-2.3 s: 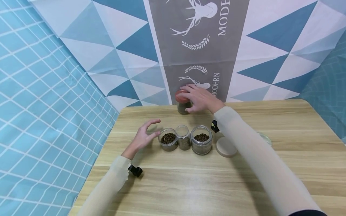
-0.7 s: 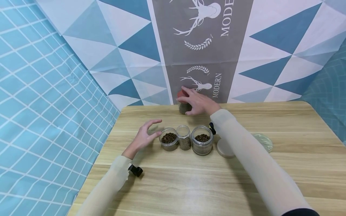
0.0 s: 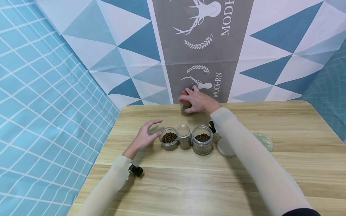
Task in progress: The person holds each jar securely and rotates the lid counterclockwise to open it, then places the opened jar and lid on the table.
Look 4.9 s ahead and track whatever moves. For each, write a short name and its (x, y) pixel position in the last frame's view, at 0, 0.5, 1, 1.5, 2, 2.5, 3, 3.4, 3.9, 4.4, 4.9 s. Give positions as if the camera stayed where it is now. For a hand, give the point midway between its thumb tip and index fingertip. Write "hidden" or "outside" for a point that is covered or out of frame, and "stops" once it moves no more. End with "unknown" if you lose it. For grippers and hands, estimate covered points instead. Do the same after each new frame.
glass jar of coffee beans: (186, 108) (188, 110) (190, 112) (191, 113) (190, 109) (189, 106) (191, 104) (192, 103) (195, 109) (199, 114) (200, 115)
red jar lid: (185, 98) (187, 100) (187, 102) (188, 102) (188, 98) (189, 96) (195, 96) (201, 97) (207, 104) (212, 111) (214, 112)
left hand: (158, 127) (159, 127) (159, 128) (159, 128) (159, 127) (160, 127) (160, 128) (161, 127) (161, 128) (161, 128) (168, 122)
right hand: (179, 107) (182, 106) (181, 107) (181, 108) (181, 103) (182, 100) (187, 99) (191, 100) (195, 109) (199, 116) (202, 118)

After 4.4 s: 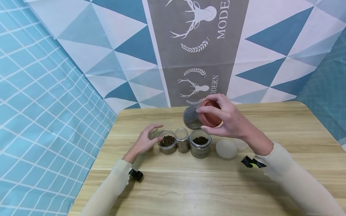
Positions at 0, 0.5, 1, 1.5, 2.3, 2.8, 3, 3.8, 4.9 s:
glass jar of coffee beans: (196, 117) (198, 118) (198, 119) (195, 121) stops
red jar lid: (210, 113) (212, 115) (212, 116) (208, 119) (204, 121) stops
left hand: (159, 131) (165, 125) (180, 123) (196, 120) (196, 123) stops
right hand: (197, 119) (199, 120) (199, 122) (195, 125) (191, 125) (194, 118) (194, 119) (196, 125) (196, 118)

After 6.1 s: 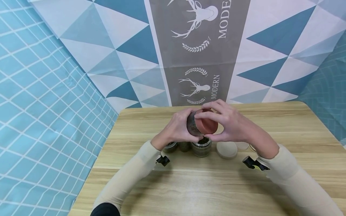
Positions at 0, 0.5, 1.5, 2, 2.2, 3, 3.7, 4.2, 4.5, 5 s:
right hand: (199, 126) (201, 132) (197, 119) (197, 121) (197, 122) (199, 123) (200, 116) (199, 120) (197, 121) (200, 127)

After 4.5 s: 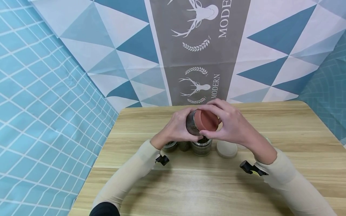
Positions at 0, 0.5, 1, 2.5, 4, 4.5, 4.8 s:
red jar lid: (206, 121) (207, 121) (206, 121) (206, 120) (242, 121) (262, 127) (270, 129)
right hand: (197, 121) (200, 126) (201, 122) (200, 125) (235, 128) (256, 133) (265, 135)

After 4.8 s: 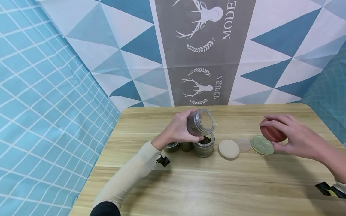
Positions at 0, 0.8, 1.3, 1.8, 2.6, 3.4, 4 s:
glass jar of coffee beans: (201, 122) (200, 122) (199, 123) (200, 123) (200, 123) (187, 120) (168, 117)
red jar lid: (273, 130) (285, 139) (282, 145) (283, 146) (283, 149) stops
left hand: (198, 126) (197, 126) (197, 126) (198, 126) (198, 126) (187, 122) (169, 119)
right hand: (267, 136) (279, 143) (278, 149) (277, 150) (278, 152) (275, 149) (276, 149)

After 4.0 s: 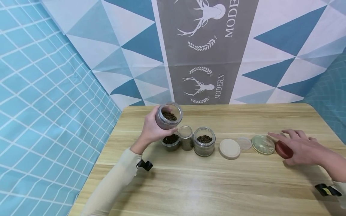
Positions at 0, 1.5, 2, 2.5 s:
glass jar of coffee beans: (169, 116) (144, 123) (148, 128) (150, 131)
left hand: (170, 118) (146, 123) (149, 129) (151, 132)

